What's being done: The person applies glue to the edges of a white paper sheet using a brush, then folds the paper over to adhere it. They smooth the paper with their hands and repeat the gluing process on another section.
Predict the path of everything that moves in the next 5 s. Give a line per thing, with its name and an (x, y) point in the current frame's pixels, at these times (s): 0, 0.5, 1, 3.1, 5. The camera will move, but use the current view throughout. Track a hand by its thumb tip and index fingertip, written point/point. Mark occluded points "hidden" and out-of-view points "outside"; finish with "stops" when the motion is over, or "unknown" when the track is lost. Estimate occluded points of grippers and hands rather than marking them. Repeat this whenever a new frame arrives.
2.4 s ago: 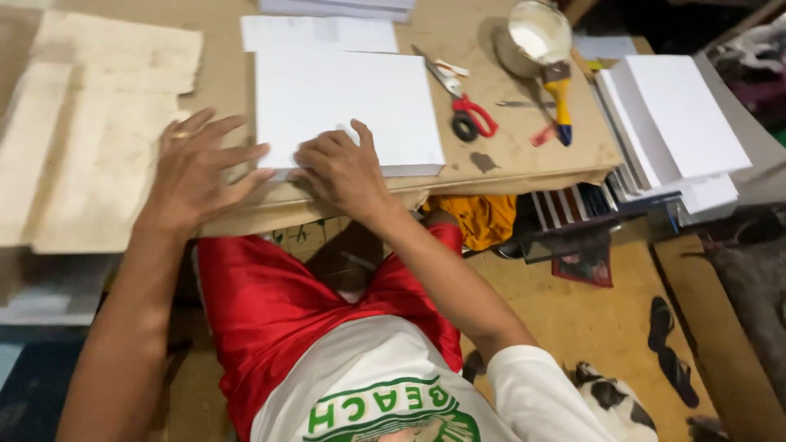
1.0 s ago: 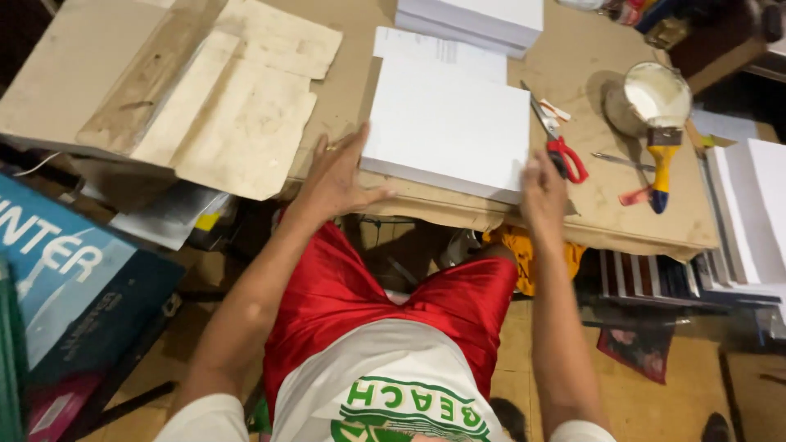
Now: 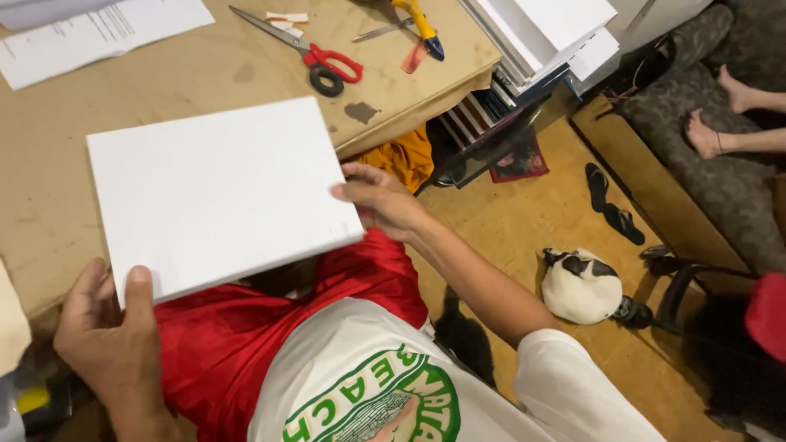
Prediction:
thick white paper stack: (224, 199) (271, 220) (272, 218) (565, 15) outside
left hand: (136, 269)/(100, 261) (180, 287)/(163, 264) (178, 276)/(172, 255) (541, 38)/(538, 29) unknown
right hand: (337, 192)/(342, 171) (349, 171)/(344, 162) (349, 174)/(340, 159) (596, 30)/(617, 21) (502, 65)/(516, 44)

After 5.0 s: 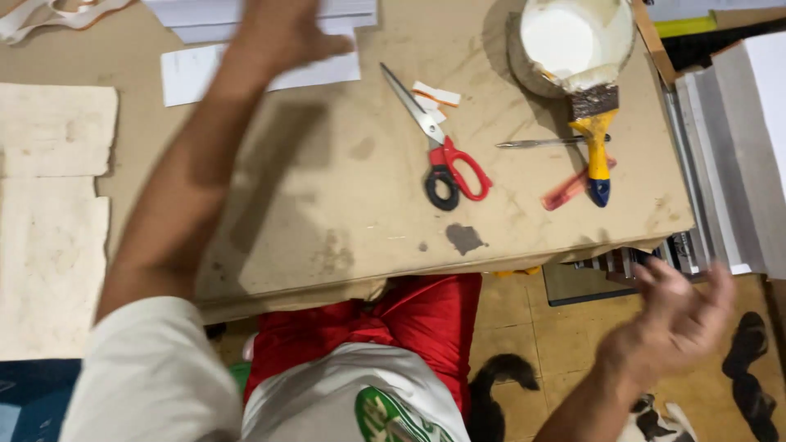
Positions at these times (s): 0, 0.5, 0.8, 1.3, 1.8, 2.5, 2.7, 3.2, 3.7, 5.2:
white paper stack with pen mark: hidden hidden hidden (246, 175) (246, 222) (249, 208) (247, 209) (248, 213) stops
yellow-handled glue brush: (596, 138) (596, 138) (596, 138) (596, 138) (584, 119) (597, 15) (593, 23) (648, 17) (641, 58) (396, 353)
right hand: (675, 271)/(713, 263) (524, 282)/(541, 258) (515, 291)/(534, 269) (469, 256)/(474, 248) (611, 111)/(594, 106) outside outside/(636, 16) outside (646, 40)/(642, 54) (386, 338)/(390, 334)

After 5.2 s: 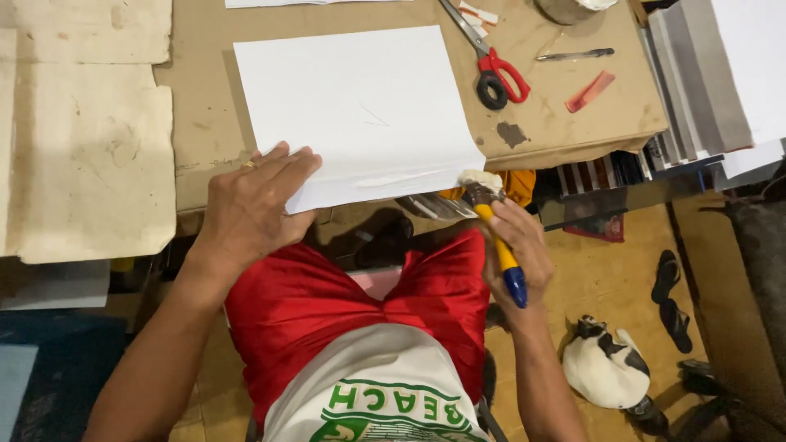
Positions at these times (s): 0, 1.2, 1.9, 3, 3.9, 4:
white paper stack with pen mark: (359, 117) (372, 123) (378, 127) stops
yellow-handled glue brush: (497, 236) (440, 250) (359, 306) (363, 301) (347, 328) (384, 332)
left hand: (311, 199)/(316, 166) (313, 216)/(315, 179) (328, 207)/(330, 182) (335, 219)/(335, 189) (338, 231)/(336, 187) (335, 217)/(333, 185)
right hand: (481, 230)/(486, 223) (432, 244)/(429, 233) (344, 286)/(344, 285) (355, 286)/(361, 281) (340, 308)/(339, 302) (368, 314)/(372, 301)

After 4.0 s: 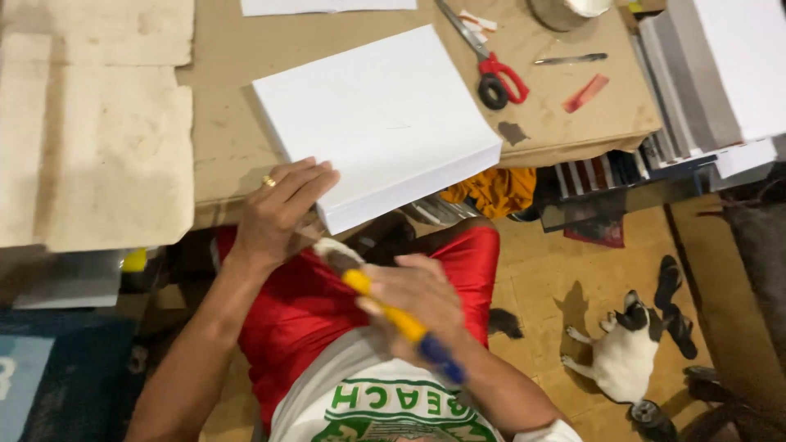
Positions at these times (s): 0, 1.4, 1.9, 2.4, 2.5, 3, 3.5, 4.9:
white paper stack with pen mark: (377, 125) (363, 124) (379, 122) (373, 115) (372, 108) (363, 106) (364, 117) (399, 140)
yellow-handled glue brush: (387, 309) (557, 180) (462, 217) (528, 206) (605, 175) (552, 110) (610, 237) (396, 314)
left hand: (337, 207)/(335, 176) (294, 204)/(312, 168) (321, 203)/(324, 171) (316, 195)/(315, 158) (317, 188)/(307, 150) (313, 196)/(304, 149) (316, 206)/(318, 162) (405, 254)/(412, 200)
right hand: (371, 296)/(375, 283) (543, 176)/(544, 165) (443, 207)/(452, 200) (496, 217)/(515, 191) (600, 176)/(617, 154) (560, 107)/(562, 117) (579, 231)/(581, 224) (379, 316)/(383, 293)

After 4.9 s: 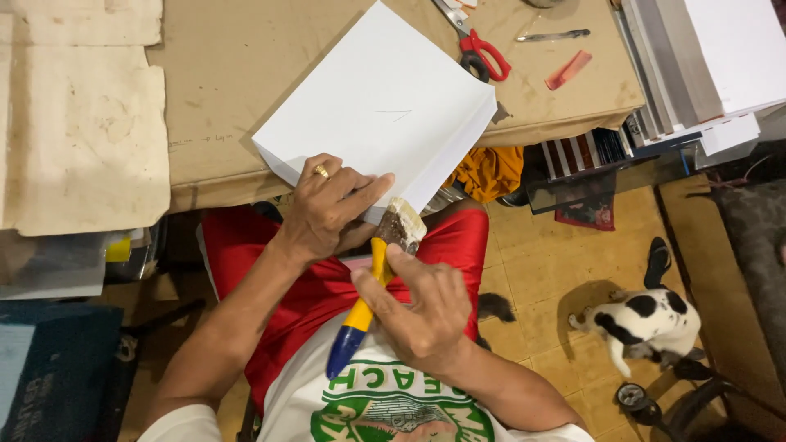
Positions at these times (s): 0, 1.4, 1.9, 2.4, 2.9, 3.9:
white paper stack with pen mark: (378, 117) (349, 110) stops
yellow-handled glue brush: (372, 285) (607, 149) (575, 18) (592, 44) stops
clear ballpoint pen: (553, 36) (553, 36) (553, 36) (528, 41) hidden hidden
left hand: (384, 229)/(390, 176) (255, 146)/(289, 141) (220, 173)/(245, 146) (241, 121)/(232, 99) (246, 123)/(237, 105) (247, 126)/(244, 112)
right hand: (358, 290)/(361, 266) (609, 151)/(623, 120) (581, 27)/(572, 23) (538, 56)/(534, 27) (545, 73)/(545, 79) (543, 49)/(549, 14)

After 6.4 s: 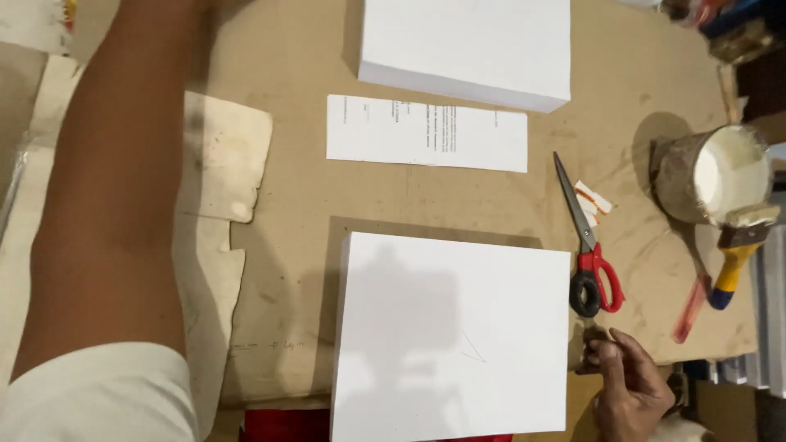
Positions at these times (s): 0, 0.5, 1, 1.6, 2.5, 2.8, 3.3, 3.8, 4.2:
small white and orange strip: (593, 196) (593, 196) (593, 196) (593, 196) (589, 202) (604, 268) (585, 439) outside outside
right hand: (611, 343)/(610, 332) (627, 333)/(623, 328) (618, 342)/(624, 331) (624, 241)/(630, 216) (618, 233)/(615, 205) (632, 284)/(654, 262) outside/(603, 417) outside outside

